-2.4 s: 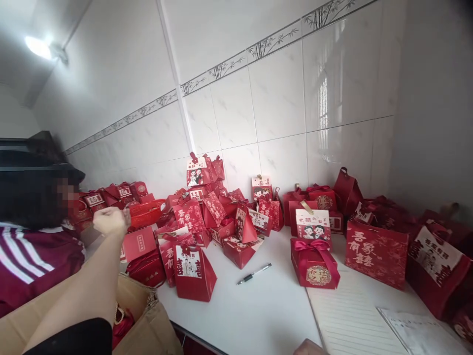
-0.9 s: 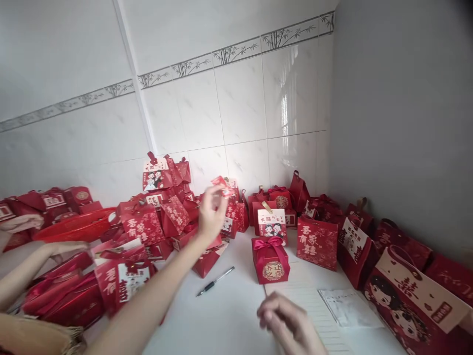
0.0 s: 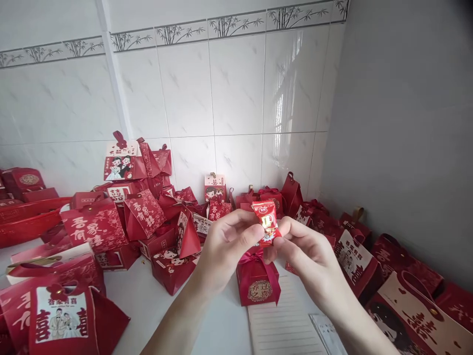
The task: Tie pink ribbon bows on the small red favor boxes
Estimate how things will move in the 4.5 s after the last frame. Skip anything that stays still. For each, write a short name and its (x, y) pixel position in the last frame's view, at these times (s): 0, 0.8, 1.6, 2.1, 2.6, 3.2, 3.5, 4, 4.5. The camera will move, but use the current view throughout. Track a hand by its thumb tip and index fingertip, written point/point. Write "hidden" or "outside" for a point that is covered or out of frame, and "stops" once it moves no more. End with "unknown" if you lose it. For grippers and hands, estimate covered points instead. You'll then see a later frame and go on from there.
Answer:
small red candy packet: (266, 222) (265, 234) (258, 235) (263, 236) (260, 241) (252, 254) (258, 251) (263, 251) (267, 243)
left hand: (262, 226)/(268, 222) (262, 227)/(284, 233) (253, 227)/(269, 240) (256, 225)/(276, 239) (255, 229)/(266, 249) (245, 248)/(264, 259) (246, 249)/(264, 259) (250, 237)/(285, 260) (255, 234)/(284, 235)
right hand: (273, 235)/(277, 256) (274, 245)/(284, 270) (266, 250)/(277, 272) (269, 250)/(280, 275) (266, 256)/(279, 280) (266, 272)/(281, 302) (269, 271)/(285, 301) (271, 272)/(288, 303) (283, 253)/(292, 288)

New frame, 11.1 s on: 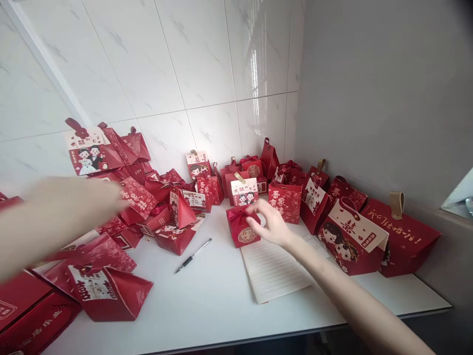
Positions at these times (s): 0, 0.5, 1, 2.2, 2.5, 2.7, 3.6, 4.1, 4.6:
right hand: (250, 222)/(250, 221) (252, 230)/(254, 201) (255, 240)/(250, 203) (236, 257)/(236, 269) (240, 271)/(239, 276) (261, 253)/(267, 269) (259, 212)/(274, 225) (256, 216)/(269, 225) (260, 213)/(269, 223)

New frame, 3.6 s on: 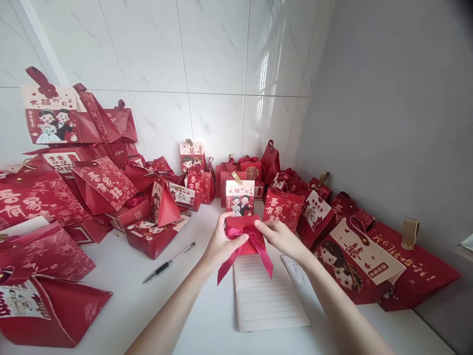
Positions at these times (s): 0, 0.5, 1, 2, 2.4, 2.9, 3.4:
red favor box with pink ribbon bow: (243, 236) (242, 233) (241, 230) (243, 222) (253, 206) (258, 212) (247, 218)
left hand: (246, 232)/(234, 213) (227, 219)/(223, 234) (225, 220)/(223, 232) (238, 231)/(237, 233) (221, 236)/(214, 220) (241, 240)/(240, 216) (237, 248)/(248, 238)
right hand: (257, 219)/(270, 236) (253, 223)/(265, 235) (257, 221)/(265, 233) (254, 238)/(255, 205) (261, 222)/(270, 198) (269, 209)/(251, 209) (265, 211)/(245, 214)

